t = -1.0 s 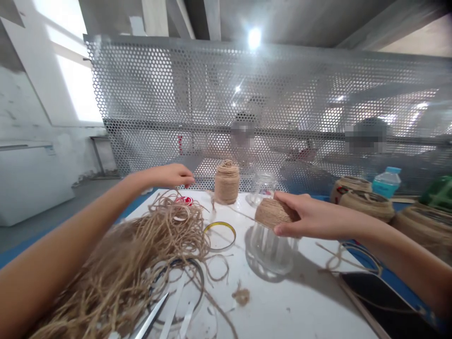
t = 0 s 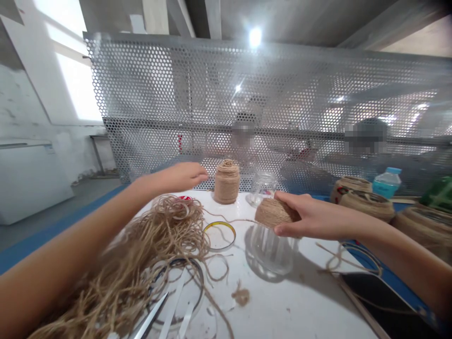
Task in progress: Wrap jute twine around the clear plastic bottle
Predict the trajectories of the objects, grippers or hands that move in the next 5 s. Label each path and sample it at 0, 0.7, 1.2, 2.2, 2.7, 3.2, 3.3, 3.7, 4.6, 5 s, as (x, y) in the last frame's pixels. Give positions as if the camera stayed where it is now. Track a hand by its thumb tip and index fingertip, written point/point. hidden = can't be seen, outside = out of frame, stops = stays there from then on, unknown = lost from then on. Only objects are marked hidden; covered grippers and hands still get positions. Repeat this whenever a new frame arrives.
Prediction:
clear plastic bottle partly wrapped in twine: (274, 235) (274, 235) (273, 238) (270, 234) (272, 234) (274, 236) (275, 235) (274, 233) (258, 233) (262, 236)
loose jute twine: (141, 254) (147, 247) stops
left hand: (207, 178)/(207, 181) (260, 223)/(261, 217) (260, 229)/(264, 196) (268, 233)/(265, 198) (260, 230)/(267, 195) (267, 239)/(266, 199) (266, 239)/(267, 197) (259, 227)/(263, 196) (258, 223)/(257, 198) (261, 227)/(262, 197)
right hand: (274, 229)/(281, 217) (277, 229)/(277, 216) (274, 239)/(274, 219) (269, 202)/(267, 213) (274, 205)/(279, 215) (267, 207)/(267, 222) (269, 205)/(273, 221) (275, 202)/(282, 219) (264, 205)/(265, 211) (266, 198)/(274, 213)

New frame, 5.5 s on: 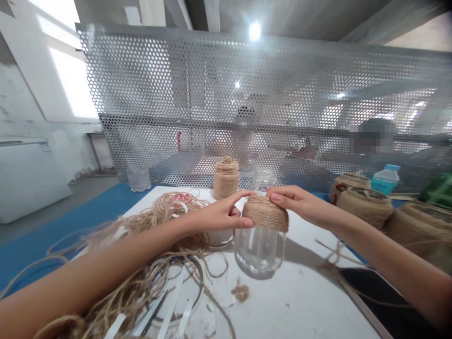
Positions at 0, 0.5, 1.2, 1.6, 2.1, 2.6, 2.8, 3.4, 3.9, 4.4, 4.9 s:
clear plastic bottle partly wrapped in twine: (263, 234) (271, 237) (274, 235) (276, 237) (284, 242) (290, 246) (291, 246) (266, 236) (269, 236) (273, 241) (277, 242)
left hand: (255, 225)/(255, 196) (275, 240)/(264, 200) (259, 228)/(261, 198) (272, 235)/(268, 201) (264, 239)/(269, 203) (273, 248)/(276, 207) (277, 250)/(276, 205) (259, 229)/(269, 193) (257, 224)/(262, 196) (275, 242)/(268, 199) (258, 233)/(263, 200)
right hand: (270, 196)/(276, 211) (265, 199)/(268, 216) (275, 199)/(275, 212) (272, 202)/(279, 217) (286, 208)/(298, 221) (276, 219)/(283, 229) (279, 217)/(284, 229) (278, 205)/(277, 218) (279, 206)/(289, 219) (269, 204)/(272, 223) (281, 211)/(290, 225)

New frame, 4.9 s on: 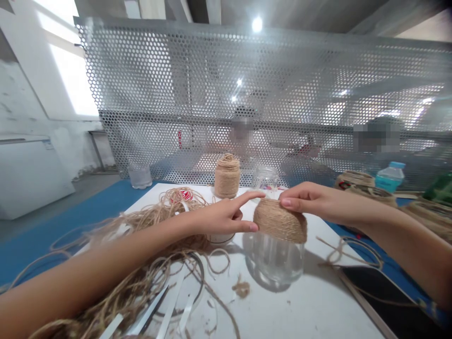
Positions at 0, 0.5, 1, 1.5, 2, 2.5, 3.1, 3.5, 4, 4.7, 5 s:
clear plastic bottle partly wrapped in twine: (278, 239) (281, 240) (278, 235) (277, 234) (275, 233) (284, 242) (285, 240) (278, 231) (258, 226) (268, 229) (269, 227)
left hand: (259, 230)/(265, 197) (259, 231)/(265, 196) (259, 227)/(262, 196) (258, 227)/(259, 196) (258, 227)/(258, 197) (270, 239)/(266, 199) (264, 231)/(267, 194) (261, 219)/(265, 188) (250, 221)/(254, 189) (265, 230)/(267, 190) (255, 220)/(260, 188)
right hand: (283, 208)/(292, 222) (288, 206)/(303, 219) (285, 228)/(275, 208) (279, 223)/(279, 207) (270, 220)/(275, 209) (269, 196)/(274, 215) (279, 198)/(288, 216) (280, 191)/(286, 208) (272, 195)/(274, 210) (269, 193)/(274, 210) (274, 192)/(280, 208)

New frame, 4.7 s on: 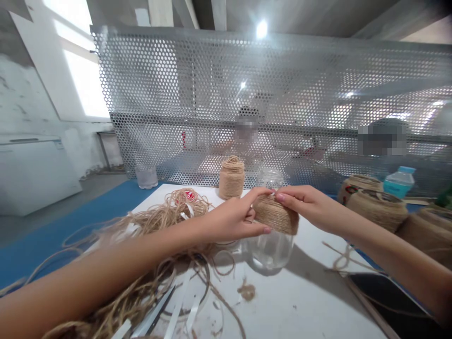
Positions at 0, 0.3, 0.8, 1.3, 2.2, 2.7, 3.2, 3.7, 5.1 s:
clear plastic bottle partly wrapped in twine: (275, 232) (275, 230) (275, 231) (279, 235) (281, 234) (277, 231) (281, 241) (281, 238) (282, 233)
loose jute twine: (151, 243) (153, 242) (153, 240) (153, 241) (155, 236) (155, 233) (159, 230) (160, 228) (165, 225)
left hand: (271, 233)/(273, 193) (262, 223)/(266, 191) (261, 221)/(266, 191) (273, 235)/(275, 197) (263, 223)/(270, 193) (268, 223)/(268, 190) (279, 237)/(276, 202) (269, 229)/(271, 197) (273, 235)/(271, 198)
right hand: (276, 196)/(280, 214) (280, 195)/(286, 211) (281, 198)/(283, 212) (277, 199)/(290, 219) (280, 196)/(289, 214) (282, 192)/(294, 211) (281, 193)/(290, 214) (279, 196)/(290, 214) (285, 195)/(290, 214)

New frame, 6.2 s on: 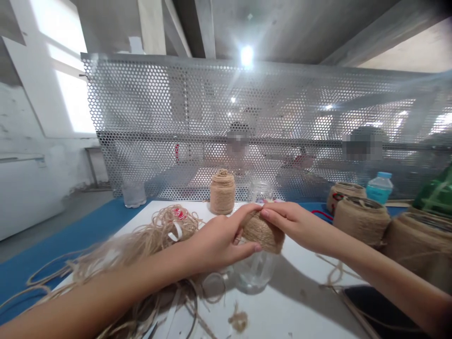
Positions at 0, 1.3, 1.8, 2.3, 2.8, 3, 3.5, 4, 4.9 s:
clear plastic bottle partly wrapped in twine: (259, 248) (261, 253) (266, 258) (270, 257) (270, 256) (269, 255) (276, 261) (277, 262) (260, 250)
left hand: (256, 248)/(259, 207) (255, 260)/(256, 210) (261, 264)/(261, 216) (255, 258)/(259, 209) (251, 253)/(255, 209) (252, 254)/(257, 211) (262, 268)/(261, 213) (257, 264)/(257, 212) (256, 251)/(254, 207)
right hand: (261, 210)/(266, 231) (265, 218)/(282, 236) (261, 218)/(274, 240) (267, 222)/(282, 240) (271, 220)/(279, 236) (269, 221)/(278, 237) (264, 223)/(282, 243) (267, 223)/(286, 241) (261, 209)/(266, 228)

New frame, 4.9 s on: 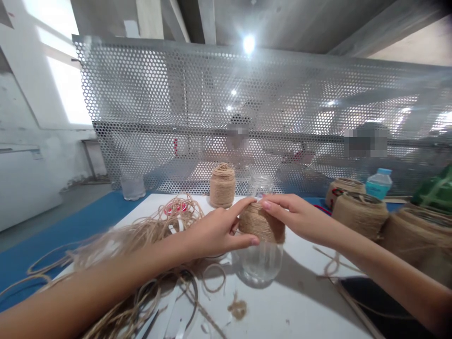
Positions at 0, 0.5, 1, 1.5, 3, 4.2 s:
clear plastic bottle partly wrapped in twine: (261, 242) (265, 244) (270, 248) (273, 245) (282, 254) (265, 240)
left hand: (257, 243)/(255, 200) (254, 242)/(251, 198) (262, 256)/(260, 209) (254, 248)/(256, 204) (259, 252)/(261, 210) (254, 241)/(261, 202)
right hand: (264, 201)/(268, 220) (271, 209)/(267, 221) (265, 214)/(273, 232) unknown

